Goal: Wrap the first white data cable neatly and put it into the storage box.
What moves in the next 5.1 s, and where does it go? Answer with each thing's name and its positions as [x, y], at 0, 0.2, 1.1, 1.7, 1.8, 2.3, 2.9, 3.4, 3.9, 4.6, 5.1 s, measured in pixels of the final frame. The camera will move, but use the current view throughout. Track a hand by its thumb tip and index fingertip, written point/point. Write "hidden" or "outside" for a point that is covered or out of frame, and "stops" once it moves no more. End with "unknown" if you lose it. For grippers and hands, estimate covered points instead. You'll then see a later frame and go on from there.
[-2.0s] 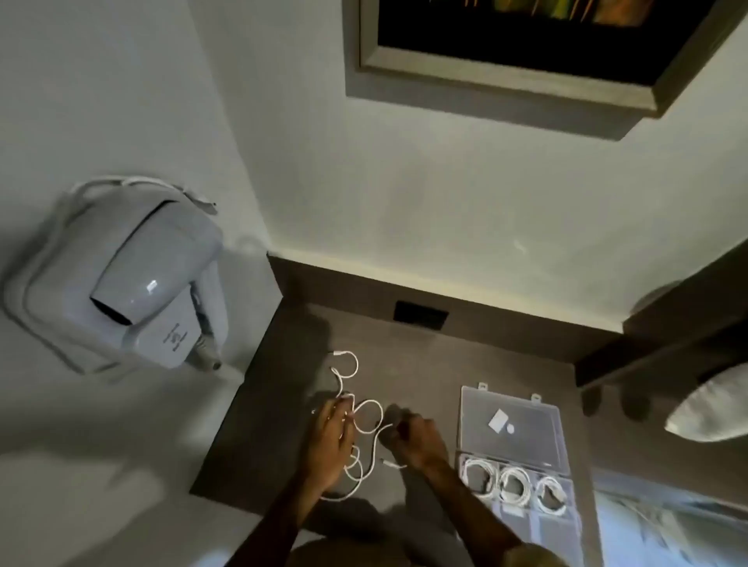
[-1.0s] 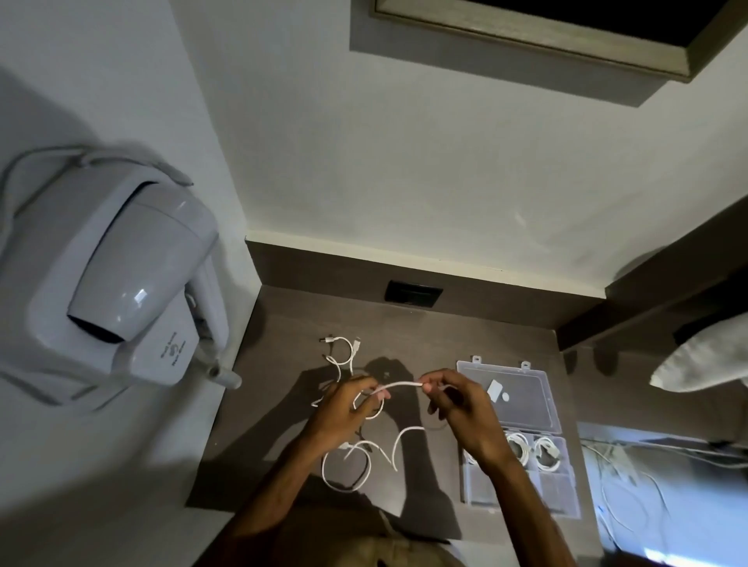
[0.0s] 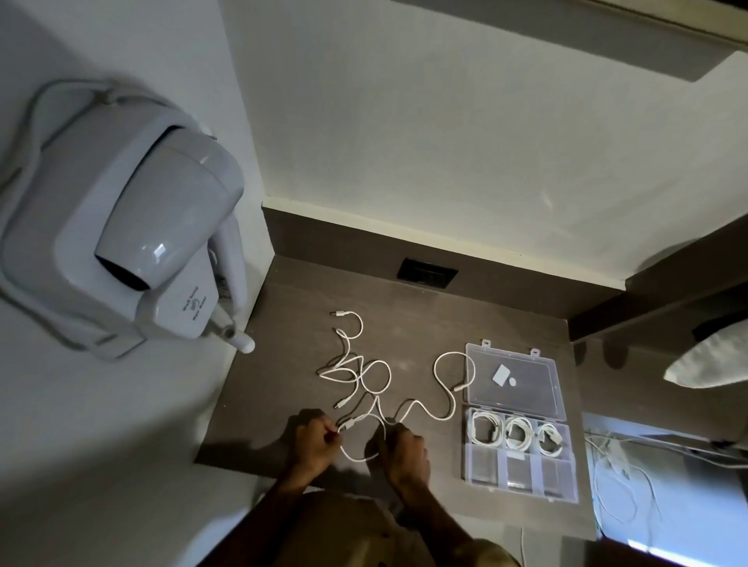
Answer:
white USB data cable: [403, 412] [397, 407] [421, 378] [519, 341] [527, 334] [518, 322] [521, 283] [486, 310] [512, 267] [492, 314] [566, 286]
left hand: [336, 438]/[333, 435] [335, 434]/[330, 440] [419, 356]/[435, 329] [507, 337]/[519, 320] [522, 329]/[534, 333] [444, 282]/[470, 272] [476, 280]/[488, 245] [478, 238]/[500, 233] [471, 280]/[493, 275] [519, 229]/[509, 197] [567, 297]/[569, 307]
right hand: [380, 438]/[382, 439] [392, 437]/[391, 440] [425, 369]/[412, 389] [539, 333]/[535, 328] [551, 313]/[552, 312] [569, 327]/[566, 332] [530, 301]/[504, 286] [488, 311]/[463, 315] [558, 281]/[535, 278] [475, 360]/[472, 370] [602, 242]/[599, 245]

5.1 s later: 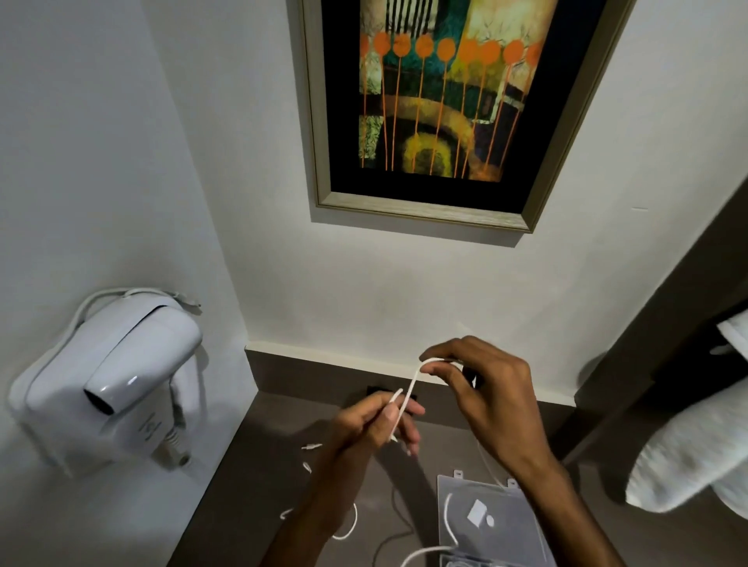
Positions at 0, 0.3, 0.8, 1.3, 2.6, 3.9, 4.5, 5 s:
white USB data cable: [408, 395] [379, 401] [383, 390] [385, 393] [407, 413] [411, 405] [401, 410] [420, 413]
left hand: [399, 403]/[420, 413] [360, 370]/[403, 359] [404, 409]/[395, 360] [337, 356]/[406, 359] [357, 441]/[423, 398] [397, 392]/[417, 417] [406, 392]/[386, 385] [403, 396]/[411, 376]
right hand: [434, 361]/[424, 363] [383, 419]/[368, 440] [403, 423]/[402, 407] [381, 424]/[370, 443] [432, 358]/[436, 358] [424, 391]/[399, 385] [428, 399]/[417, 388] [431, 406]/[430, 389]

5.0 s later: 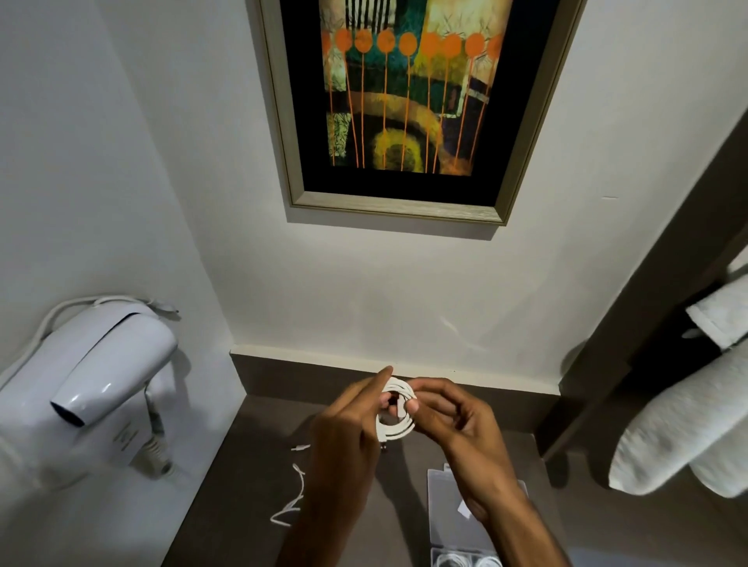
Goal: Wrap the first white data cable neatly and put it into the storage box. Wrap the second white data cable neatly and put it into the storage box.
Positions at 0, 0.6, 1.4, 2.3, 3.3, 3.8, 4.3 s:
white USB data cable: [396, 409] [411, 421] [420, 421] [458, 495] outside outside hidden
left hand: [378, 393]/[388, 373] [400, 411]/[411, 395] [409, 416]/[418, 377] [427, 468]/[429, 459] outside outside outside
right hand: [407, 402]/[406, 385] [421, 412]/[410, 397] [428, 416]/[424, 398] [473, 491]/[470, 481] outside outside [384, 555]/[372, 535]

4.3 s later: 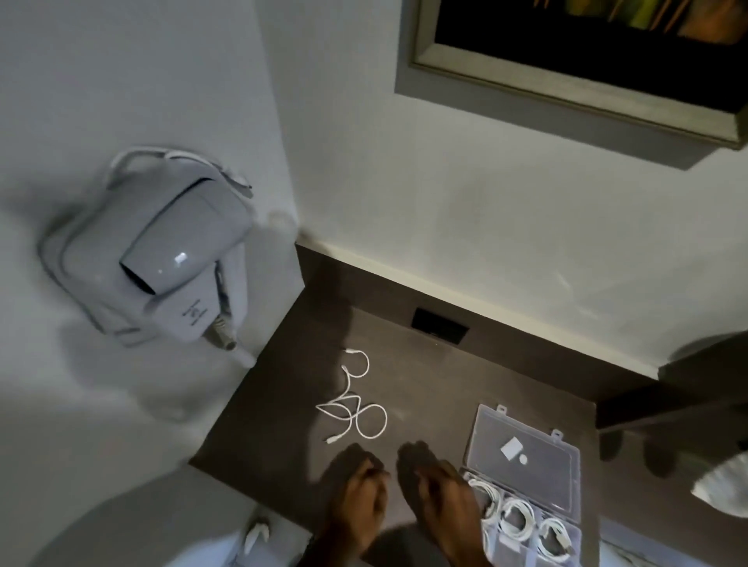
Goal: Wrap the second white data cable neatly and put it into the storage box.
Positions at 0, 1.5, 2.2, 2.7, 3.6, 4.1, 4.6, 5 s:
white USB data cable: [352, 404] [405, 391] [434, 418] [464, 421] [426, 339] [458, 346] [408, 306] [482, 332]
left hand: [379, 486]/[385, 476] [406, 381]/[414, 365] [443, 360]/[471, 363] [466, 362]/[480, 357] [434, 293]/[439, 252] [458, 335]/[481, 343] [415, 254]/[422, 226] [481, 356]/[497, 335]
right hand: [421, 474]/[412, 453] [427, 377]/[418, 365] [470, 340]/[460, 331] [469, 327]/[469, 320] [422, 365]/[410, 361] [499, 316]/[487, 314] [415, 373]/[411, 372] [535, 273]/[525, 286]

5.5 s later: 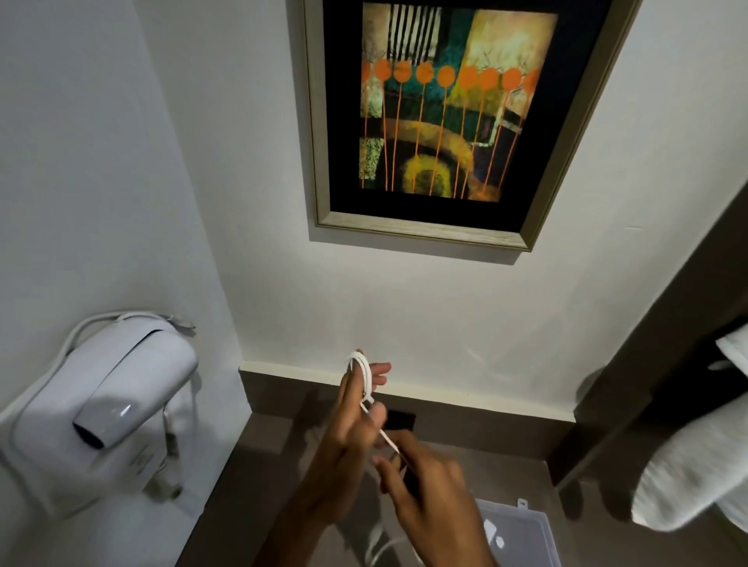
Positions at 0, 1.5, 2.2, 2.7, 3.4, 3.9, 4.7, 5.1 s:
white USB data cable: [367, 392] [421, 431] [369, 377] [418, 425] [414, 428] [427, 415] [377, 382] [403, 386]
left hand: [386, 400]/[386, 371] [375, 426]/[430, 431] [324, 357]/[376, 349] [408, 406]/[437, 426] [392, 378]/[415, 392] [419, 425]/[428, 436] [375, 383]/[392, 373] [382, 371]/[424, 369]
right hand: [372, 457]/[373, 444] [475, 370]/[457, 362] [395, 463]/[410, 439] [459, 391]/[443, 373] [447, 422]/[413, 422] [488, 343]/[474, 370] [422, 407]/[418, 406] [417, 391]/[400, 399]

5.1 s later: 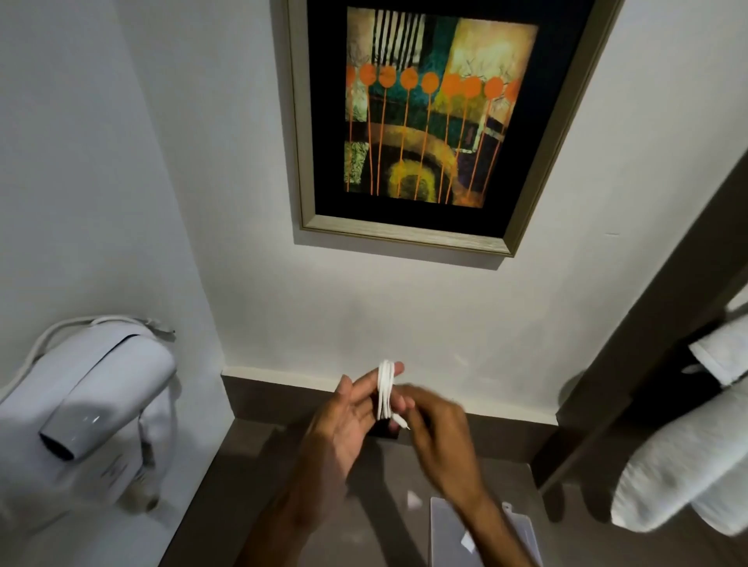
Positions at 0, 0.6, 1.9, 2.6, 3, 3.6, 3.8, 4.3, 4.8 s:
white USB data cable: [387, 392] [424, 412] [382, 407] [370, 410] [381, 412] [400, 424] [407, 439] outside outside
left hand: [365, 377]/[408, 374] [431, 424]/[445, 404] [371, 392]/[382, 384] [349, 395]/[361, 381] [356, 404]/[377, 387] [381, 417]/[397, 389] [397, 422]/[406, 407] outside/[472, 542] outside
right hand: [401, 396]/[384, 404] [433, 374]/[430, 374] [396, 400]/[387, 381] [386, 428]/[382, 410] [399, 406]/[389, 396] [398, 425]/[390, 409] [420, 437]/[416, 427] outside outside

